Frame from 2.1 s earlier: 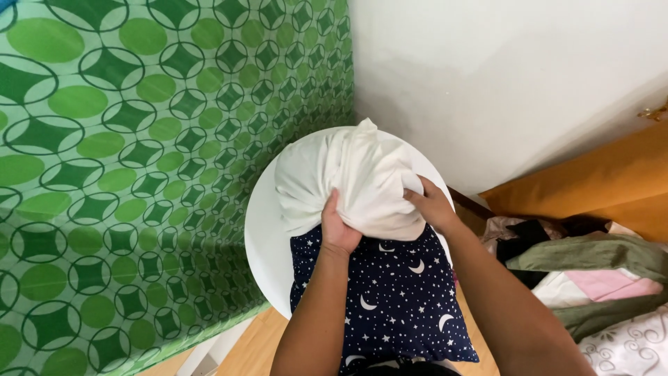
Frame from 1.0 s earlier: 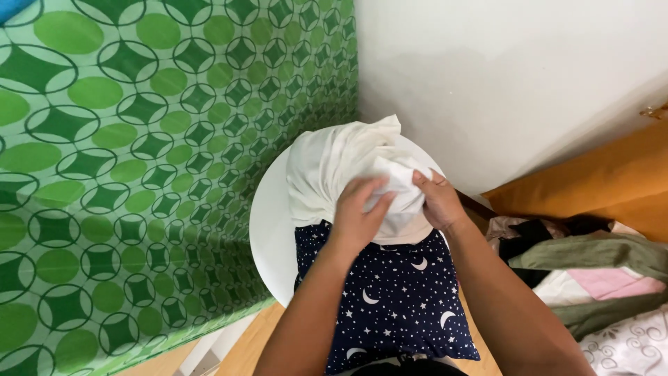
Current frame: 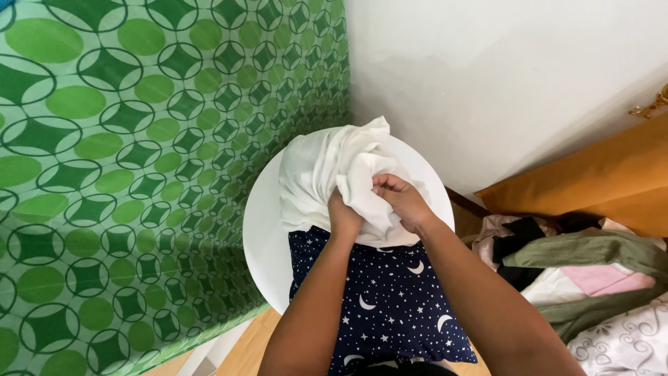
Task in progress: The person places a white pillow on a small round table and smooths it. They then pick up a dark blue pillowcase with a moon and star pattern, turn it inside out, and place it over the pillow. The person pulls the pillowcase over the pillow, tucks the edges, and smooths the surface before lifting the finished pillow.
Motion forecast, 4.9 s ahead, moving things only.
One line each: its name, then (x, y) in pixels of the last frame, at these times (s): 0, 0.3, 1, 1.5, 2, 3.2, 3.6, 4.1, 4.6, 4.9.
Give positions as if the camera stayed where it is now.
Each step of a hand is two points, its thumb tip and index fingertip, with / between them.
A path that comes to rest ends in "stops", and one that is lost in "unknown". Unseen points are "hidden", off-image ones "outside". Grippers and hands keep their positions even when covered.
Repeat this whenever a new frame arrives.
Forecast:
white pillowcase: (347, 180) (347, 185) (349, 186) (345, 181) (348, 180) (377, 201) (375, 196) (373, 174) (406, 186) (398, 183)
left hand: (368, 189)/(360, 181) (352, 188)/(356, 180) (358, 192)/(360, 179) (372, 184)/(376, 163) (394, 197)/(387, 188) (274, 180)/(272, 179) (283, 221)/(284, 226) (306, 206)/(307, 208) (343, 201)/(338, 195) (358, 203)/(355, 201)
right hand: (375, 190)/(370, 185) (391, 180)/(388, 176) (373, 195)/(382, 183) (391, 186)/(389, 172) (399, 179)/(396, 174) (483, 199)/(461, 191) (486, 165)/(471, 160) (364, 229)/(354, 197) (397, 260)/(405, 255) (385, 183)/(382, 166)

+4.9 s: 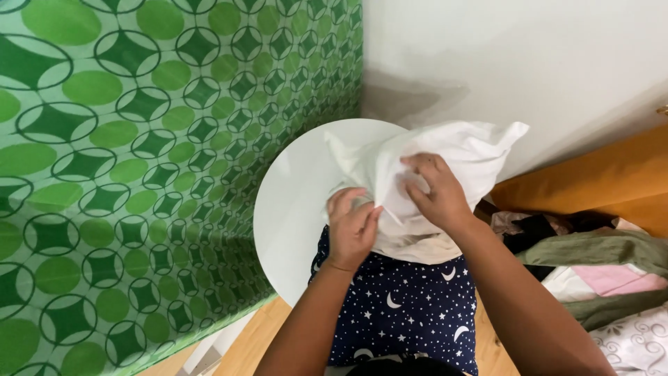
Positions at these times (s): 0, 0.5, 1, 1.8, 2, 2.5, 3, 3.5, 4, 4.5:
white pillowcase: (420, 188) (424, 194) (437, 193) (431, 190) (432, 192) (432, 196) (431, 192) (432, 194) (425, 194) (423, 191)
left hand: (377, 209)/(374, 207) (369, 205)/(371, 203) (370, 188)/(360, 190) (378, 213)/(373, 211) (374, 218)/(368, 216) (375, 213)/(374, 191) (365, 189)/(367, 189) (334, 180)/(360, 175) (339, 188)/(349, 185) (375, 188)/(351, 172)
right hand: (404, 187)/(402, 169) (426, 189)/(421, 186) (416, 214)/(411, 205) (416, 206)/(419, 201) (425, 219)/(422, 215) (401, 229)/(397, 225) (395, 191)/(396, 175) (400, 186)/(409, 160) (424, 169)/(422, 162) (419, 179)/(414, 174)

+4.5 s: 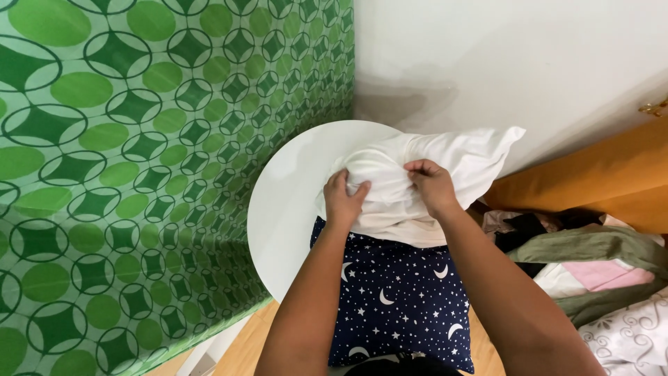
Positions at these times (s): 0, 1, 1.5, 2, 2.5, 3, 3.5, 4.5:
white pillowcase: (415, 186) (412, 202) (425, 182) (368, 162) (377, 175) (379, 176) (380, 175) (399, 148)
navy moon and star pillow: (395, 295) (395, 303) (388, 299) (379, 278) (394, 293) (389, 288) (389, 288) (358, 246)
left hand: (368, 183)/(345, 168) (331, 173)/(321, 173) (312, 245)/(309, 246) (311, 244)/(304, 234) (391, 249)/(390, 239) (327, 243)/(334, 228) (317, 238)/(317, 238) (305, 199)/(298, 183)
right hand: (411, 173)/(406, 169) (399, 196)/(398, 174) (477, 77)/(476, 64) (379, 215)/(375, 187) (403, 259)/(402, 236) (466, 238)/(461, 220) (444, 242)/(445, 235) (449, 232)/(453, 208)

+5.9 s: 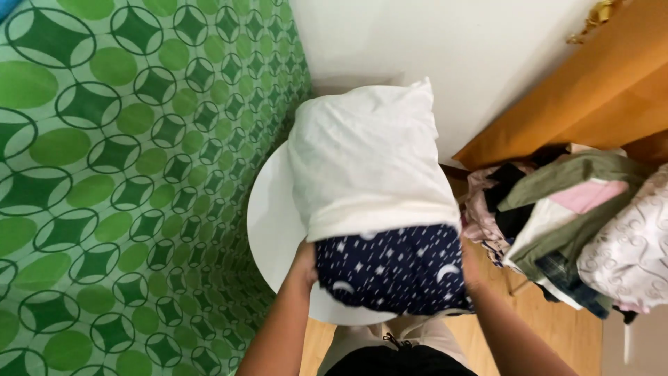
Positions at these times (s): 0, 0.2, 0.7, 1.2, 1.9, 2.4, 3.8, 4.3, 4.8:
white pillowcase: (371, 162) (393, 163) (479, 237) (495, 355) outside outside outside outside outside
navy moon and star pillow: (391, 266) (423, 262) (508, 369) outside outside outside outside outside outside
left hand: (321, 226)/(333, 227) (349, 221)/(362, 221) (421, 269)/(439, 268) (540, 356)/(562, 366) (396, 326)/(404, 329) (358, 314)/(361, 308) outside outside outside
right hand: (446, 239)/(446, 223) (495, 246)/(494, 228) outside/(580, 362) outside outside outside outside/(573, 368) outside outside

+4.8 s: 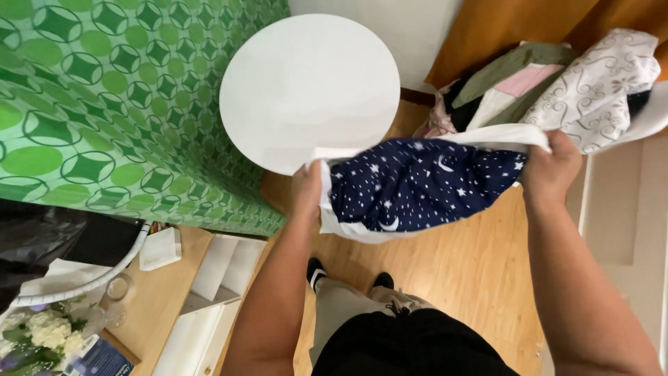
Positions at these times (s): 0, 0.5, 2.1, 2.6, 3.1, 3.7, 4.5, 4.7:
white pillowcase: (417, 186) (423, 209) (308, 43) (309, 80) (313, 75) (311, 61) (321, 54) (321, 52)
left hand: (319, 163)/(328, 171) (331, 171)/(323, 170) outside (298, 106)/(286, 93) (300, 87)/(288, 74) (295, 112)/(297, 79) (292, 82)/(273, 69) (274, 55)/(248, 53)
right hand: (526, 140)/(525, 138) (550, 160)/(550, 161) unknown

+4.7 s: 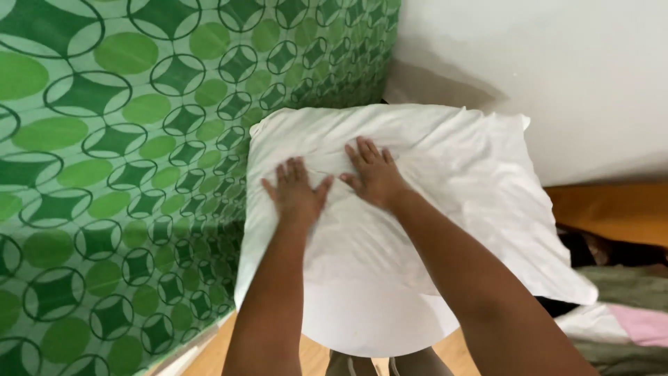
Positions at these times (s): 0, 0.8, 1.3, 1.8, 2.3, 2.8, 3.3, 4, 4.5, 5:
white pillowcase: (397, 201) (405, 200) (382, 195) (381, 190) (394, 202) (380, 204) (390, 201) (407, 317) (382, 269) (383, 243)
left hand: (333, 179)/(301, 154) (358, 162)/(343, 142) (334, 148)/(300, 136) (320, 142)/(286, 133) (365, 198)/(347, 178) (284, 209)/(258, 199) (307, 286)/(318, 253) (230, 310)/(223, 299) (325, 269)/(312, 247) (317, 235)/(294, 215)
right hand: (346, 180)/(353, 150) (396, 156)/(408, 126) (480, 142)/(503, 132) (441, 122)/(459, 116) (384, 192)/(392, 163) (451, 167)/(468, 142) (463, 268)/(445, 234) (558, 234)/(549, 221) (381, 242)/(388, 209) (423, 214)/(438, 185)

